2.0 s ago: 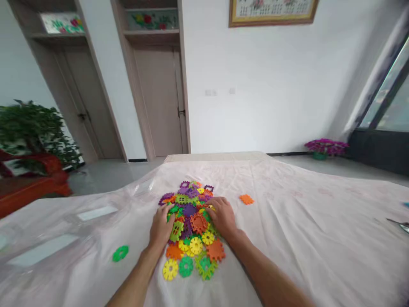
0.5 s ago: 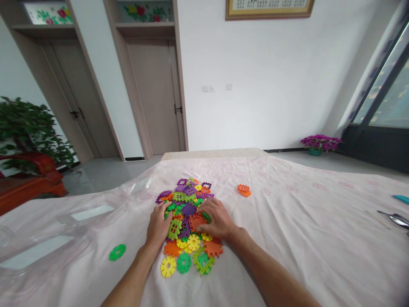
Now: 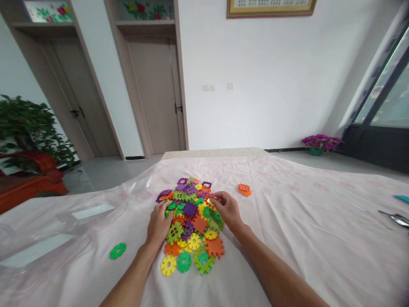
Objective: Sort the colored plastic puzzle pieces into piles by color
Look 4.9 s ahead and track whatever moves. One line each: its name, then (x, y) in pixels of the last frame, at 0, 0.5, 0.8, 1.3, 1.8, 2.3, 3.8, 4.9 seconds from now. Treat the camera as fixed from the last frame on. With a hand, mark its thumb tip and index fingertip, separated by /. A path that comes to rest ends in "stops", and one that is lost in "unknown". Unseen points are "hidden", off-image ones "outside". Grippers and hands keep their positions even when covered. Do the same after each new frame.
orange square frame piece: (212, 197) (244, 187) (252, 186) stops
solid orange square piece: (200, 224) (200, 224) (200, 224) (202, 214) (243, 188) (243, 182) stops
yellow snowflake disc: (216, 207) (216, 207) (216, 207) (216, 207) (216, 207) (216, 206) (262, 194) (272, 200)
green snowflake disc: hidden hidden hidden hidden hidden hidden (216, 207) (226, 200)
right hand: (213, 200)/(212, 198) (241, 191)/(245, 186) (204, 214)/(207, 212) (201, 214)/(201, 212) (242, 191)/(248, 185) (215, 213)/(212, 203) (262, 195)/(259, 190) (222, 199)/(219, 202)

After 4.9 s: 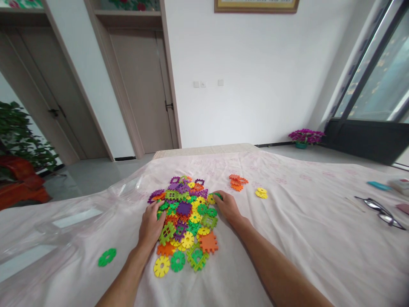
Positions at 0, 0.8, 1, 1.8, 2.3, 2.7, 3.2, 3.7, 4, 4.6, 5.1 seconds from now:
green snowflake disc: (219, 196) (224, 194) (231, 204) (239, 202) stops
yellow snowflake disc: (211, 200) (213, 208) (213, 208) (213, 207) (227, 201) (228, 201) stops
green snowflake disc: (203, 209) (203, 209) (203, 209) (203, 209) (203, 209) (203, 209) (204, 210) (206, 210) (215, 197) (258, 185) (257, 186)
right hand: (215, 196)/(211, 198) (226, 191)/(222, 188) (232, 196)/(228, 196) (215, 209)/(213, 204) (226, 194)/(225, 196) (212, 212)/(211, 205) (212, 212)/(210, 204) (204, 214)/(205, 207) (213, 199)/(214, 201) (253, 184)/(255, 181) (234, 190)/(229, 188)

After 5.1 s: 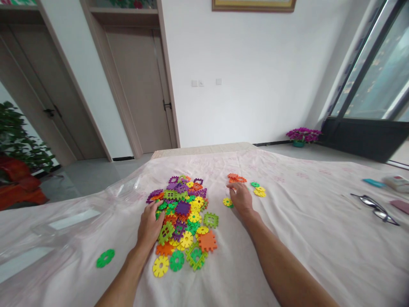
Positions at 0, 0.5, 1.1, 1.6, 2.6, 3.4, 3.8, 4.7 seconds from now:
right hand: (233, 189)/(227, 187) (242, 192)/(238, 190) (223, 198)/(217, 197) (221, 201)/(214, 200) stops

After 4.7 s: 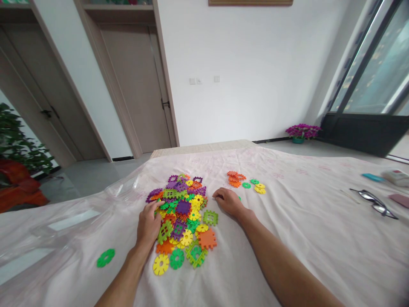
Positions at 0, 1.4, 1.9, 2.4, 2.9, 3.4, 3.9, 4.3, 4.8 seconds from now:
lime green square frame piece: (203, 202) (203, 202) (203, 202) (203, 202) (203, 202) (203, 202) (208, 200) (212, 198) (217, 196)
lime green square puzzle piece: (210, 217) (210, 217) (210, 217) (210, 217) (210, 217) (210, 217) (211, 209) (213, 208) (216, 207)
right hand: (219, 199)/(213, 199) (219, 199)/(213, 199) (219, 198)/(213, 199) (219, 198)/(213, 199) (219, 199)/(213, 199) (214, 201)/(210, 202) (204, 209)/(201, 204) (211, 198)/(209, 200) (218, 192)/(215, 192)

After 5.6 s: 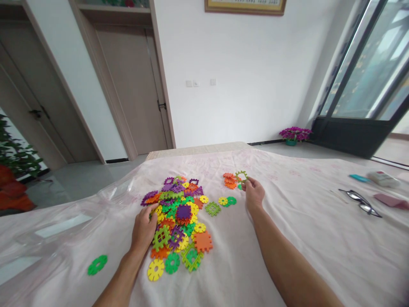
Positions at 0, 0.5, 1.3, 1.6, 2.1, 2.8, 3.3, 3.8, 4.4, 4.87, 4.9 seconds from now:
green snowflake disc: (241, 187) (241, 187) (241, 187) (241, 187) (238, 188) (233, 192) stops
lime green square frame piece: (242, 177) (269, 181) (270, 184) stops
right hand: (246, 181)/(246, 178) (266, 187)/(270, 180) (253, 191)/(252, 185) (249, 189)/(250, 183) (242, 190)/(240, 188) (238, 189)/(236, 190) stops

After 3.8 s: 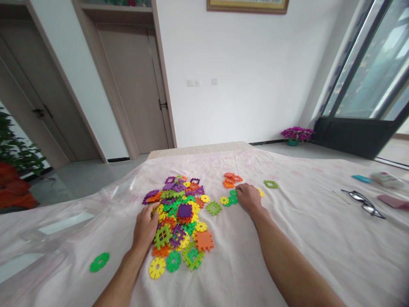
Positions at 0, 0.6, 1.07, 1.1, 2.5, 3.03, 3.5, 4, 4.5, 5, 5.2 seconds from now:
yellow snowflake disc: (224, 200) (224, 200) (224, 200) (224, 200) (224, 200) (224, 201) (223, 202) (227, 198) (241, 195) (256, 193) (256, 193)
right hand: (240, 190)/(236, 190) (240, 190)/(235, 190) (240, 190)/(235, 190) (240, 190)/(235, 190) (227, 192)/(225, 189) (218, 195)/(216, 196) (223, 199)/(220, 195) (225, 191)/(225, 193) (236, 187)/(236, 186) (225, 194)/(227, 194) (214, 203)/(215, 199)

